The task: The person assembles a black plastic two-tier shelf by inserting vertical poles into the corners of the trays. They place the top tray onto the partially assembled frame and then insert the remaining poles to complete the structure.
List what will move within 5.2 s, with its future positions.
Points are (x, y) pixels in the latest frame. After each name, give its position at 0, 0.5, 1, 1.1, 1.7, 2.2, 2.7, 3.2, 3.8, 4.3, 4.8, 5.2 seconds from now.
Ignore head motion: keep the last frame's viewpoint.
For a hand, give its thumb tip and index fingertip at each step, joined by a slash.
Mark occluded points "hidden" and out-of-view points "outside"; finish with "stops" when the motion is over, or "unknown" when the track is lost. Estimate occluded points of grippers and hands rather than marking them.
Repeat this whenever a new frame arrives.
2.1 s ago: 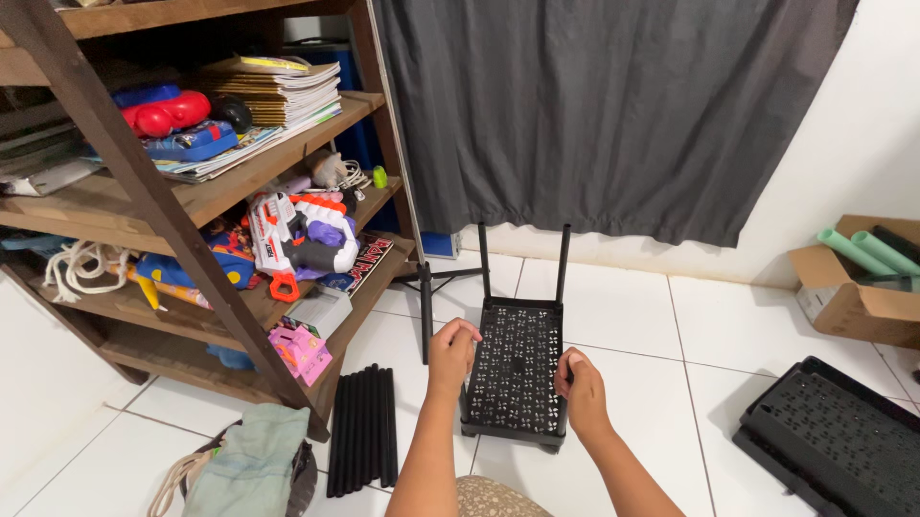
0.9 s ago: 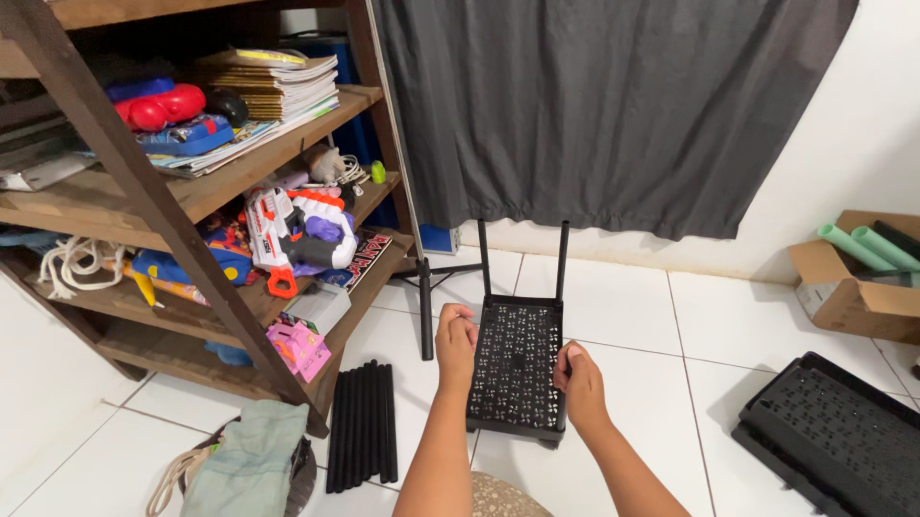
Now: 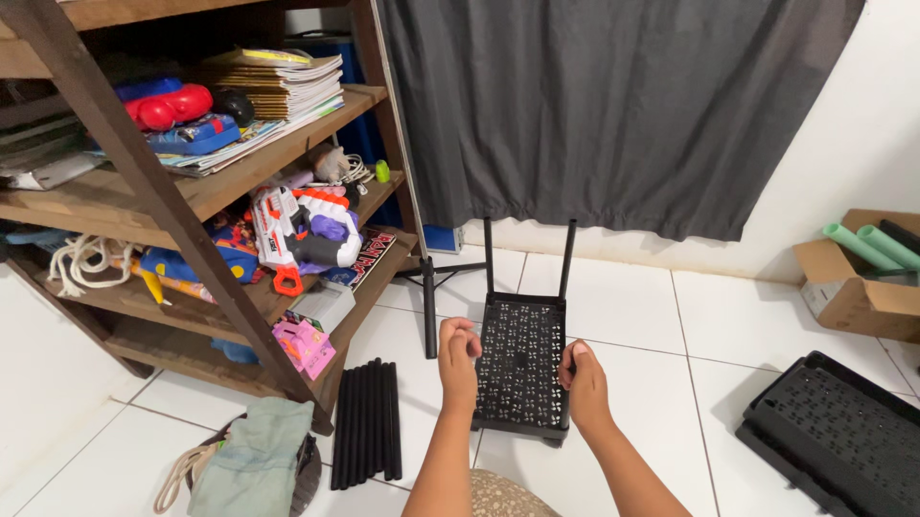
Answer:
black wheeled base tray with four poles: (520, 362) (568, 361) (668, 378) (742, 402) (742, 402) (742, 402) (742, 402) (742, 402) (742, 402) (617, 398) (637, 417) (646, 420)
black perforated plastic tray: (842, 431) (842, 431) (842, 431) (842, 431) (842, 431) (842, 431) (842, 431) (842, 431) (842, 431) outside outside (907, 324)
left hand: (460, 333)/(472, 328) (499, 298)/(492, 304) (562, 326)/(569, 336) (587, 322)/(572, 306) outside unknown
right hand: (582, 346)/(567, 366) (600, 368)/(581, 383) (579, 368)/(569, 362) (602, 374)/(607, 358) outside unknown

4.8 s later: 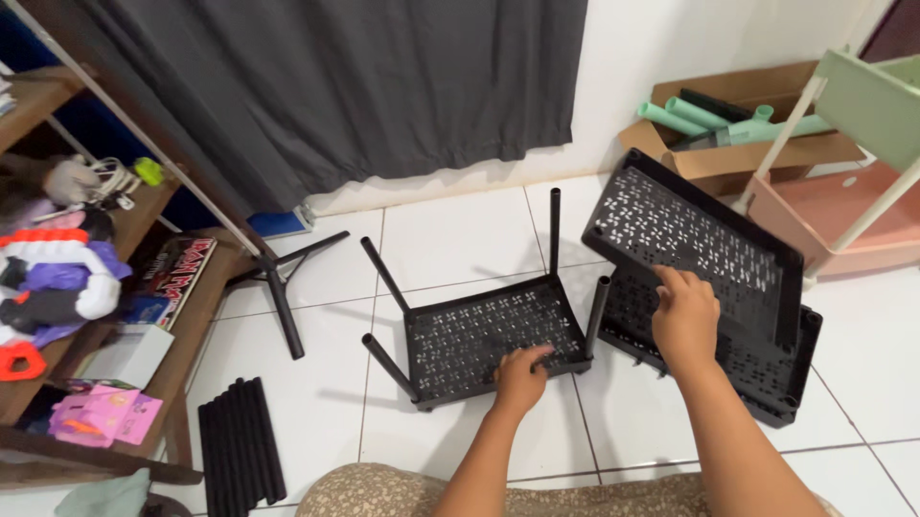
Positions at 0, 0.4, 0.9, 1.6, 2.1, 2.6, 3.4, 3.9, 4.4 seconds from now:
black perforated plastic tray: (693, 247) (639, 192) (522, 205) (506, 226) (507, 227) (509, 229) stops
left hand: (542, 357)/(551, 341) (533, 246)/(527, 238) (394, 265)/(411, 265) (369, 304)/(393, 296) (372, 302)/(398, 307) (367, 303)/(397, 313) (359, 298)/(393, 315) (358, 298)/(392, 316) (356, 299)/(386, 312)
right hand: (663, 291)/(655, 270) (625, 284)/(601, 262) (643, 249)/(664, 228) (618, 261)/(621, 239) stops

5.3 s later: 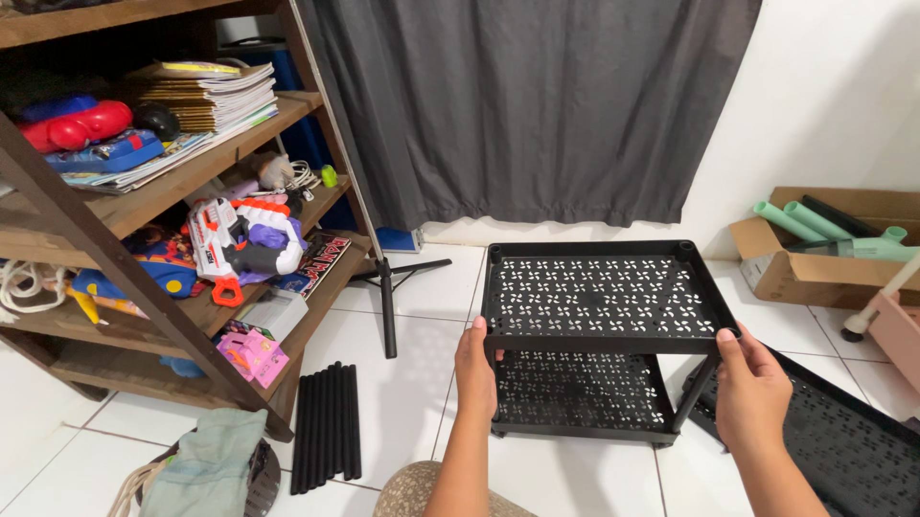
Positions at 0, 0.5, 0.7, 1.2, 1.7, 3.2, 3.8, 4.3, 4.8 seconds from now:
black wheeled base tray with four poles: (581, 391) (581, 391) (581, 391) (581, 391) (581, 391) (560, 386) (550, 382) (531, 361) (532, 369)
black perforated plastic tray: (599, 296) (598, 295) (598, 296) (598, 296) (599, 295) (574, 291) (564, 287) (559, 270) (524, 264)
left hand: (476, 319)/(494, 333) (480, 317)/(487, 334) (481, 318)/(487, 335) (482, 320)/(489, 337) (482, 320)/(489, 334) (451, 291)/(461, 309) (685, 370)/(659, 332) (623, 360)/(606, 330) (513, 355)/(507, 321)
right hand: (725, 336)/(730, 323) (723, 337)/(727, 324) (740, 330)/(728, 329) (738, 334)/(724, 336) (715, 362)/(736, 333) (689, 348)/(683, 341) (692, 353)/(674, 346) (647, 365)/(633, 342) (645, 352)/(645, 327)

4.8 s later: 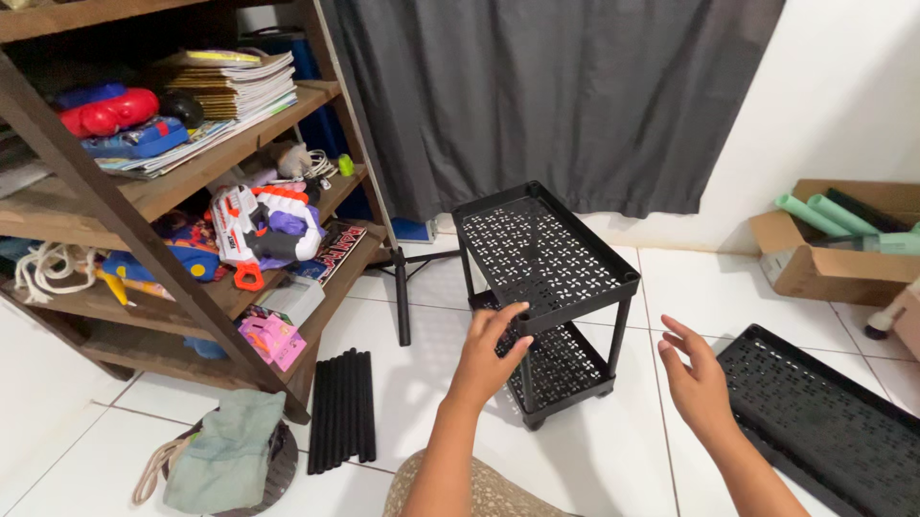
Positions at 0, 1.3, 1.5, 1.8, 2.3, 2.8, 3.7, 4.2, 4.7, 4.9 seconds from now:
black wheeled base tray with four poles: (546, 359) (526, 350) stops
left hand: (528, 345)/(523, 311) (481, 325)/(477, 305) (481, 325)/(479, 312) (482, 326)/(484, 322) (487, 327)/(484, 321) (487, 322)/(473, 312) (487, 329)/(479, 303) stops
right hand: (661, 345)/(663, 320) (600, 324)/(617, 295) (600, 325)/(616, 296) (601, 326)/(617, 299) (602, 326)/(617, 297) (599, 326)/(615, 298) (596, 329)/(606, 295) (588, 331)/(596, 295) stops

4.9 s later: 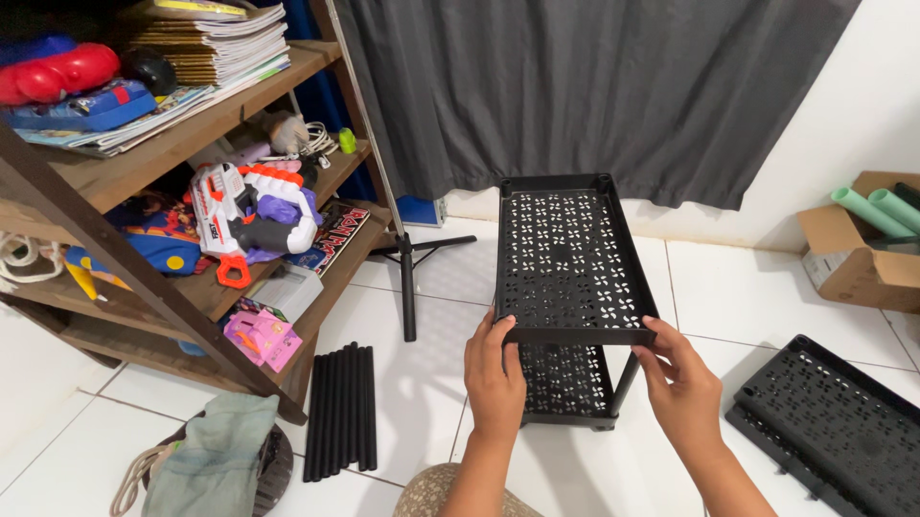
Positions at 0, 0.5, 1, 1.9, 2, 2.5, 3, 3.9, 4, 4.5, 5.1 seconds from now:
black wheeled base tray with four poles: (562, 373) (564, 374) (562, 380) (562, 380) (562, 379) (562, 377) (568, 384) (590, 401) (594, 396) (564, 379) (563, 373)
black perforated plastic tray: (566, 257) (567, 258) (567, 261) (566, 261) (565, 261) (565, 260) (583, 268) (587, 298) (592, 298) (573, 281) (573, 278)
left hand: (511, 344)/(509, 319) (513, 347)/(511, 321) (508, 334)/(512, 335) (510, 330)/(509, 329) (509, 329)/(508, 328) (509, 330)/(509, 328) (508, 318)/(508, 320) (502, 306)/(463, 288) (503, 312)/(466, 289) (481, 286)/(464, 256) (469, 277)/(462, 248)
right hand: (638, 350)/(649, 317) (638, 351)/(651, 320) (648, 343)/(645, 339) (643, 339)/(643, 334) (644, 339)/(644, 334) (644, 339)/(646, 331) (643, 356)/(640, 346) (521, 439)/(504, 378) (549, 416)/(522, 384) (707, 254)/(715, 251) (697, 269)/(679, 298)

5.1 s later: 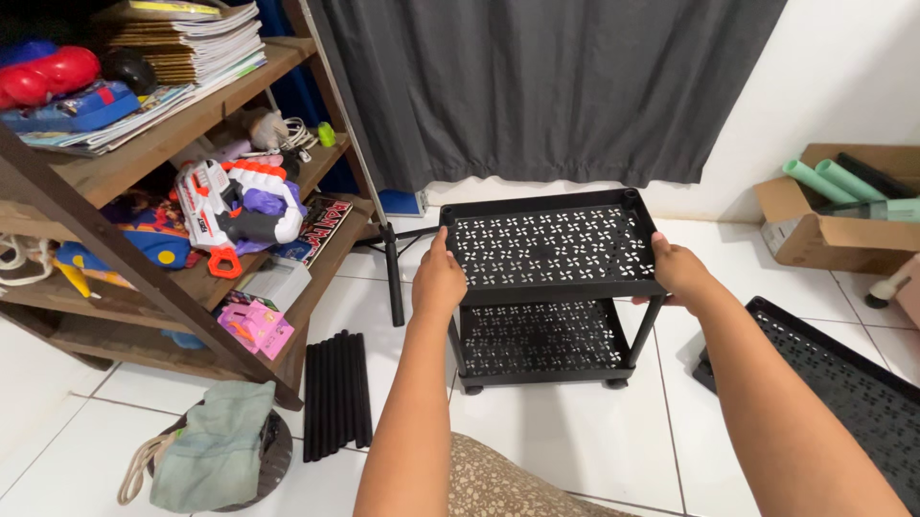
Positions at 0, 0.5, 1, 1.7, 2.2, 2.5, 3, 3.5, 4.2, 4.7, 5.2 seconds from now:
left hand: (448, 254)/(440, 228) (447, 255)/(443, 229) (446, 259)/(446, 230) (448, 250)/(458, 232) (448, 250)/(460, 233) (447, 251)/(459, 234) (447, 242)/(450, 223) (679, 306)/(655, 296) (685, 288)/(655, 299) (681, 273)/(654, 270) (676, 280)/(652, 272)
right hand: (657, 233)/(644, 262) (657, 234)/(657, 267) (661, 239)/(660, 265) (654, 312)/(661, 283) (658, 314)/(661, 284) (671, 290)/(658, 287) (668, 307)/(675, 280) (667, 315)/(644, 312) (665, 320)/(647, 313) (708, 303)/(648, 286) (684, 292)/(645, 281)

